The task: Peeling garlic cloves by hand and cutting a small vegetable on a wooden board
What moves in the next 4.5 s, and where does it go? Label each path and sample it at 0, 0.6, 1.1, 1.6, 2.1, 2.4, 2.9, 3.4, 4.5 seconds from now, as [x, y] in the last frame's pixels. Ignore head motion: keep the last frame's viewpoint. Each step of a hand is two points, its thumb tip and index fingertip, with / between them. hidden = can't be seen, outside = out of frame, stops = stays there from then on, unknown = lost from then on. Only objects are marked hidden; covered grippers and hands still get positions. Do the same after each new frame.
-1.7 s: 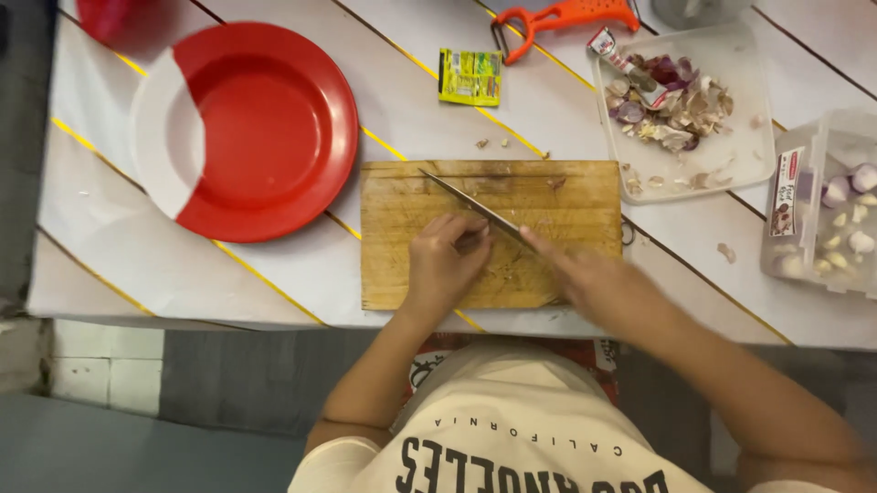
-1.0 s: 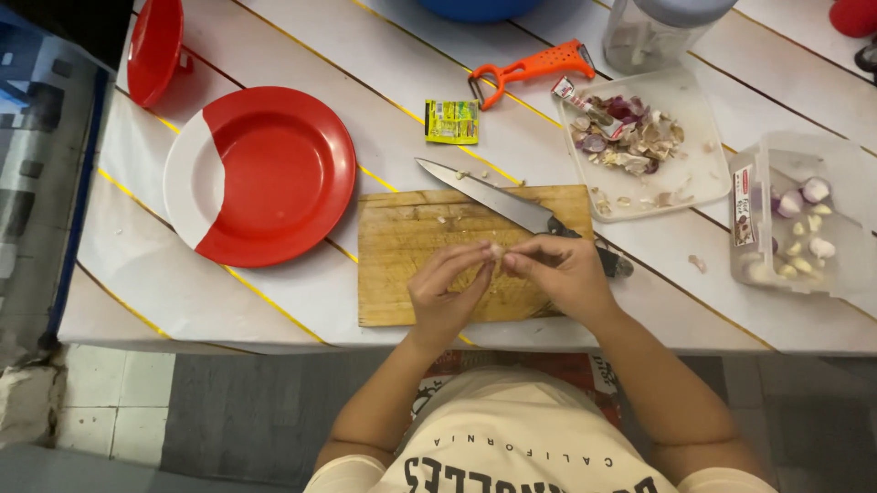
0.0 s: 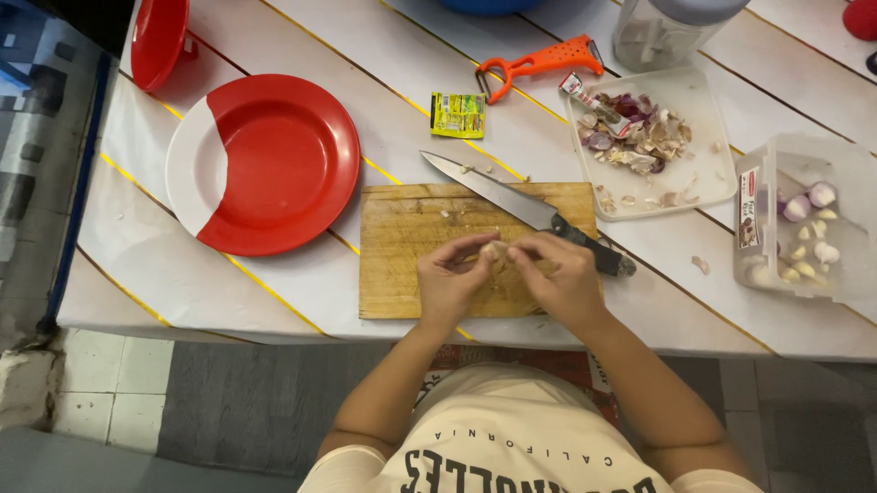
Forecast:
garlic clove: [492, 251] [488, 236] [501, 234] [506, 235] [509, 244] [515, 246] [510, 250] [507, 260] [505, 263]
left hand: [498, 253]/[490, 236] [477, 239]/[480, 221] [498, 241]/[487, 216] [498, 247]/[491, 224] [497, 244]/[494, 236] [506, 256]/[503, 247] [505, 261]/[504, 256] [497, 267]/[496, 258] [496, 262]/[497, 250]
right hand: [506, 249]/[507, 251] [665, 122]/[677, 124] [521, 237]/[519, 209] [512, 250]/[511, 235] [504, 260]/[521, 219] [509, 263]/[514, 236] [507, 266]/[513, 241] [503, 272]/[508, 251] [499, 279]/[502, 251]

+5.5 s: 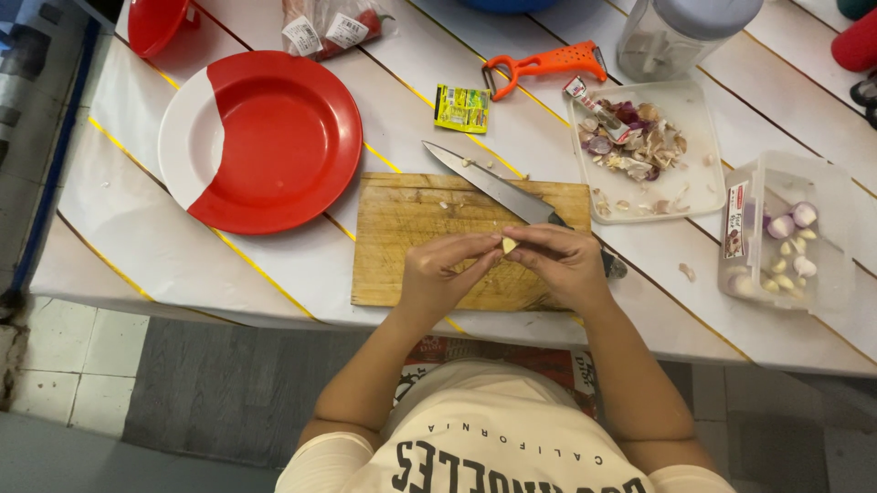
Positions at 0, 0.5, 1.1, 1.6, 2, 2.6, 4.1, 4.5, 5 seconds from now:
garlic clove: [508, 245] [503, 245] [504, 236] [504, 241] [508, 235] [506, 241] [752, 148] [750, 148] [727, 144]
left hand: [499, 249]/[501, 239] [495, 247]/[498, 244] [503, 247]/[495, 229] [487, 243]/[487, 231] [498, 246]/[494, 232] [490, 248]/[493, 234] [656, 105]/[654, 102] [675, 106]/[681, 97] [728, 156]/[736, 133]
right hand: [505, 253]/[506, 233] [501, 253]/[502, 234] [502, 256]/[509, 226] [500, 246]/[508, 224] [506, 237]/[512, 217] [514, 235]/[507, 219] [741, 155]/[764, 139] [728, 158]/[767, 131] [712, 158]/[742, 134]

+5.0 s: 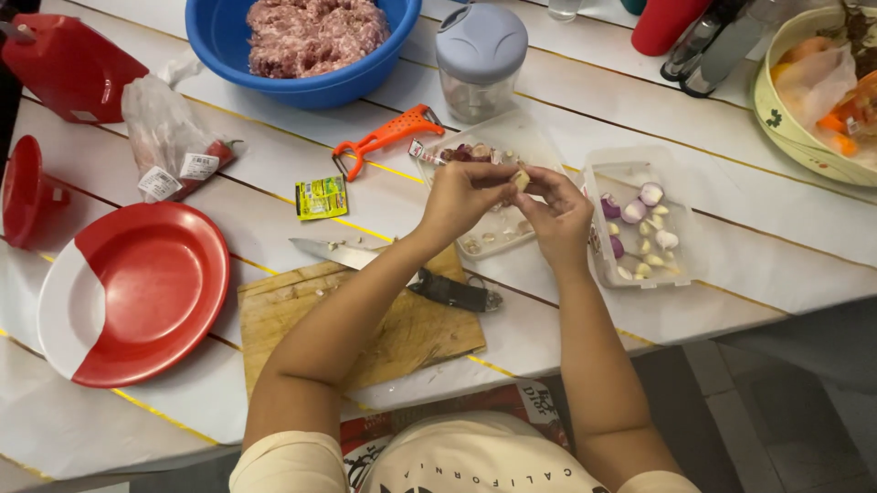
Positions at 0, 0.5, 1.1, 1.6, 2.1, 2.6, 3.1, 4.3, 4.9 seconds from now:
garlic clove: [521, 181] [518, 193] [513, 197] [524, 186] [526, 183] [521, 188] [515, 189] [556, 169] [552, 170]
left hand: [524, 191]/[523, 170] [515, 195]/[520, 187] [507, 194]/[508, 191] [521, 190]/[522, 176] [525, 189]/[522, 174] [521, 192]/[518, 178] [516, 189]/[508, 184] [491, 162]/[490, 155] [501, 155]/[515, 126]
right hand: [516, 195]/[530, 169] [510, 204]/[524, 182] [505, 205]/[517, 184] [517, 194]/[527, 175] [513, 197]/[531, 164] [509, 197]/[523, 174] [507, 198]/[518, 179] [563, 177]/[569, 163] [557, 177]/[566, 163]

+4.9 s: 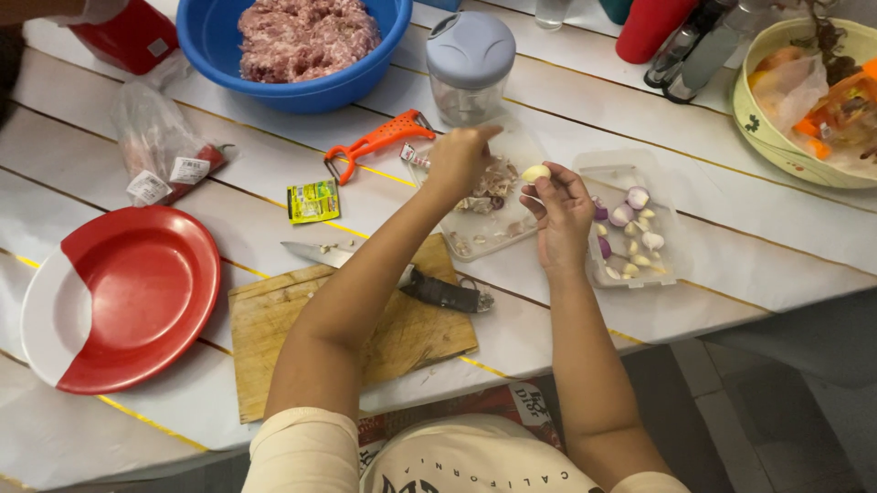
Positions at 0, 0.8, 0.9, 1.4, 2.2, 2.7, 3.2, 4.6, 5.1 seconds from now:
garlic clove: [536, 173] [534, 176] [533, 175] [525, 180] [606, 194] stops
clear plastic bag of vegetables: [160, 144] [160, 144] [160, 144] [160, 144] [160, 144] [181, 153] [267, 206] [272, 221] [262, 221]
left hand: [487, 159]/[500, 131] [491, 166]/[509, 92] [481, 157]/[508, 91] [466, 167]/[465, 105] [258, 238]/[245, 215] [207, 159]/[209, 148] [246, 219]/[236, 214] [211, 227]/[205, 216] [233, 259]/[164, 213]
right hand: [540, 179]/[549, 166] [538, 180]/[546, 168] [538, 180]/[545, 167] [532, 186]/[542, 171] [468, 235]/[457, 219] [471, 217]/[458, 205] [453, 217]/[433, 205] [289, 241]/[246, 170] [266, 187]/[286, 198]

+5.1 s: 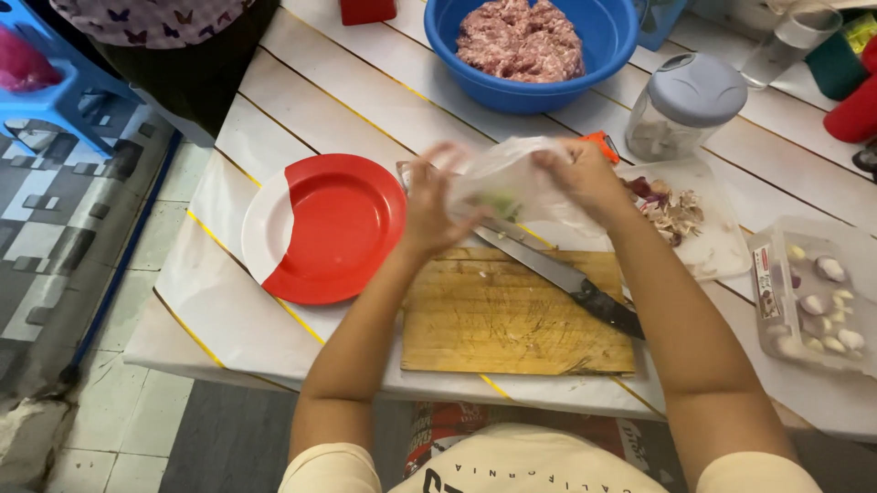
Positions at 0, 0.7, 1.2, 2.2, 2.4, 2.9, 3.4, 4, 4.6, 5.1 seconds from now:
clear plastic bag of vegetables: [504, 185] [512, 186] [489, 204] [487, 191] [497, 193] [491, 195] [497, 195] [448, 196] [484, 192] [484, 192]
small red pepper: hidden hidden hidden hidden hidden hidden hidden [466, 188] [568, 261] [529, 302]
left hand: [491, 210]/[464, 153] [508, 217]/[490, 199] [479, 217]/[472, 211] [443, 190]/[444, 133] [443, 197]/[434, 138] [454, 213]/[443, 146] [510, 243]/[499, 221] [434, 182]/[439, 169] [425, 181]/[432, 162] [519, 335]/[525, 300]
right hand: [537, 154]/[544, 169] [527, 165]/[545, 146] [516, 205]/[497, 198] [484, 231]/[480, 224] [468, 204]/[462, 203] [452, 195]/[446, 181] [439, 190]/[447, 180] [457, 206]/[463, 184] [563, 264]/[562, 263] [601, 339]/[588, 282]

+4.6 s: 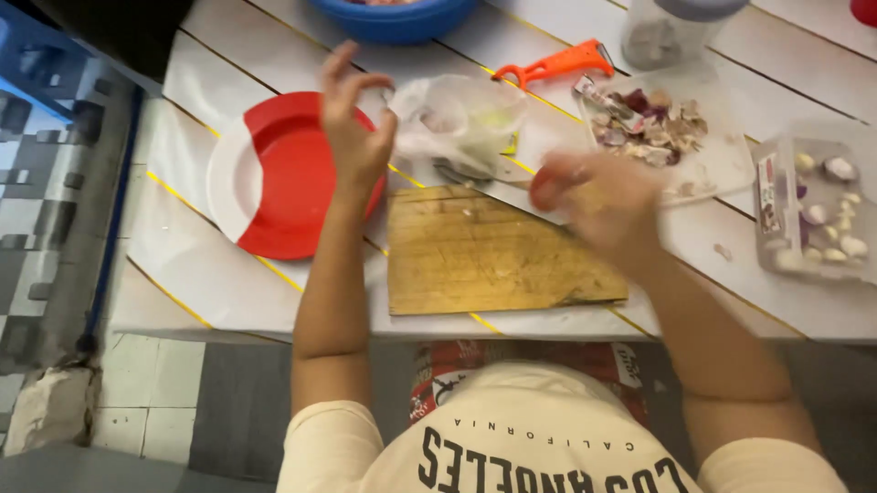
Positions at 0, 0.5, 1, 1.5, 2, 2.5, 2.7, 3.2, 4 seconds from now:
large kitchen knife with black handle: [518, 196] [542, 202] [574, 220] [560, 263] [545, 265] [501, 221] [541, 257] [569, 247] [567, 291]
small red pepper: [547, 188] [513, 236] [512, 246] [504, 249] [506, 244] [501, 244] [494, 239] [463, 235] [452, 241]
red pepper top with stem: hidden hidden hidden hidden hidden hidden [520, 234] [541, 221] [541, 221]
left hand: [386, 111]/[390, 87] [503, 271]/[507, 234] [519, 261]/[511, 231] [508, 258]/[503, 243] [504, 251]/[504, 237] [502, 250]/[499, 236] [496, 248]/[487, 230] [460, 251]/[449, 218] [445, 255]/[458, 226]
right hand: [539, 191]/[538, 191] [589, 268]/[575, 210] [645, 291]/[630, 244] [605, 328]/[593, 278] [601, 342]/[583, 296] [566, 289]/[516, 244] [598, 331]/[566, 274] [621, 311]/[604, 261] [663, 362]/[628, 313]

